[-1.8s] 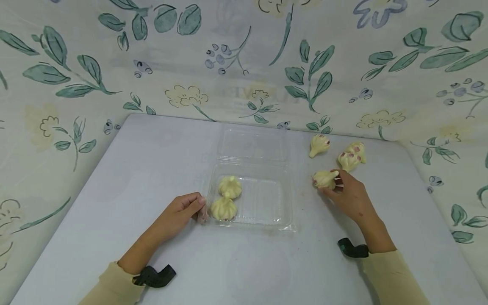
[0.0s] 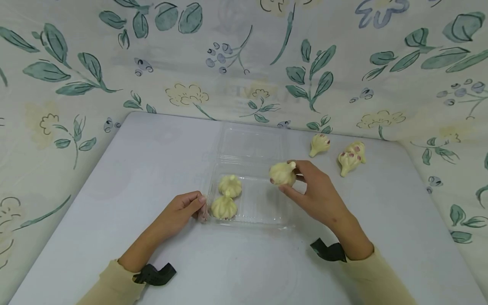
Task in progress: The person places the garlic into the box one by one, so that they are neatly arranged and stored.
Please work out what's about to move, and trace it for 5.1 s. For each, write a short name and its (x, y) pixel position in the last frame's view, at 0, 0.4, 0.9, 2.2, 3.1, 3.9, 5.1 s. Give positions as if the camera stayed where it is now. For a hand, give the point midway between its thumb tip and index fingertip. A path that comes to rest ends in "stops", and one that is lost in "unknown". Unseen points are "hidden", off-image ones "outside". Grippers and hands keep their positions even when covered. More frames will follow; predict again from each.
garlic bulb: (282, 175) (264, 181) (257, 183) (253, 183) (255, 182) (252, 185) (252, 185)
right hand: (279, 178) (262, 183) (254, 184) (250, 183) (253, 179) (261, 170) (307, 172)

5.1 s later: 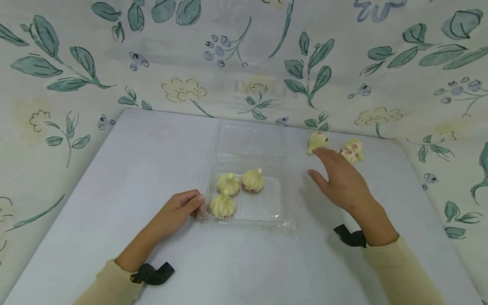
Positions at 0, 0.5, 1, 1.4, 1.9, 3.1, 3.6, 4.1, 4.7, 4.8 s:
garlic bulb: (346, 155) (345, 157) (344, 159) (343, 159) (341, 160) (344, 159) (348, 160) (347, 157) (338, 156) (336, 158)
right hand: (308, 163) (325, 159) (340, 159) (342, 160) (342, 160) (346, 163) (348, 166) (343, 163) (334, 163) (331, 163)

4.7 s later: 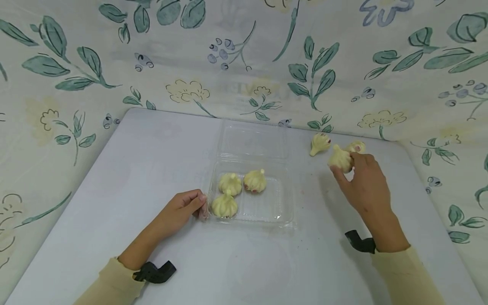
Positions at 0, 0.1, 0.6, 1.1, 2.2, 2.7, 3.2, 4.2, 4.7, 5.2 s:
garlic bulb: (342, 159) (339, 161) (324, 166) (303, 176) (263, 199) (255, 202) (252, 203) stops
right hand: (337, 166) (334, 166) (320, 169) (300, 180) (260, 202) (252, 204) (249, 205) (247, 206) (247, 205) (250, 205)

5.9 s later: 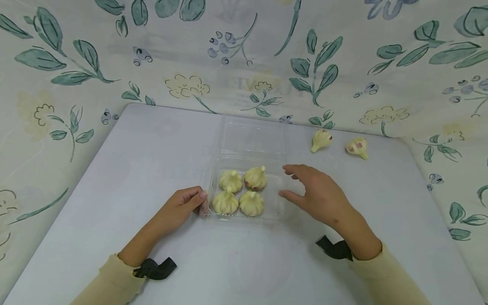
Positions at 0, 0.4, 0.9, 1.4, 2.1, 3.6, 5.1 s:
right hand: (277, 182) (292, 173) (302, 158) (313, 149) (318, 143) (325, 135) (326, 136)

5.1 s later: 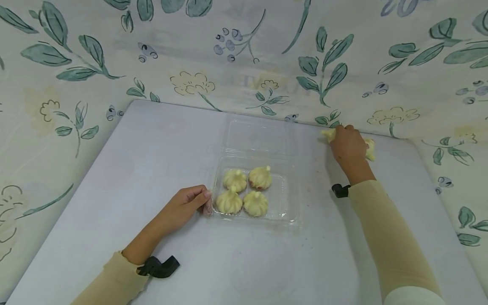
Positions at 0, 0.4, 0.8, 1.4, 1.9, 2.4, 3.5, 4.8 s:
garlic bulb: (331, 136) (332, 135) (333, 135) (337, 137) (338, 138) (330, 142) (290, 168) (277, 182)
right hand: (332, 136) (332, 136) (332, 137) (336, 142) (334, 143) (326, 143) (289, 169) (274, 181)

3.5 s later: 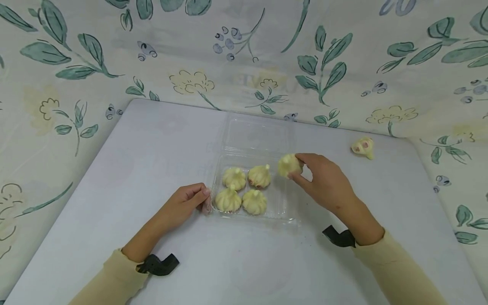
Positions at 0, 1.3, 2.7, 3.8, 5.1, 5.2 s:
garlic bulb: (289, 166) (276, 181) stops
right hand: (288, 168) (273, 180) (274, 174) (290, 167) (341, 149) (345, 148)

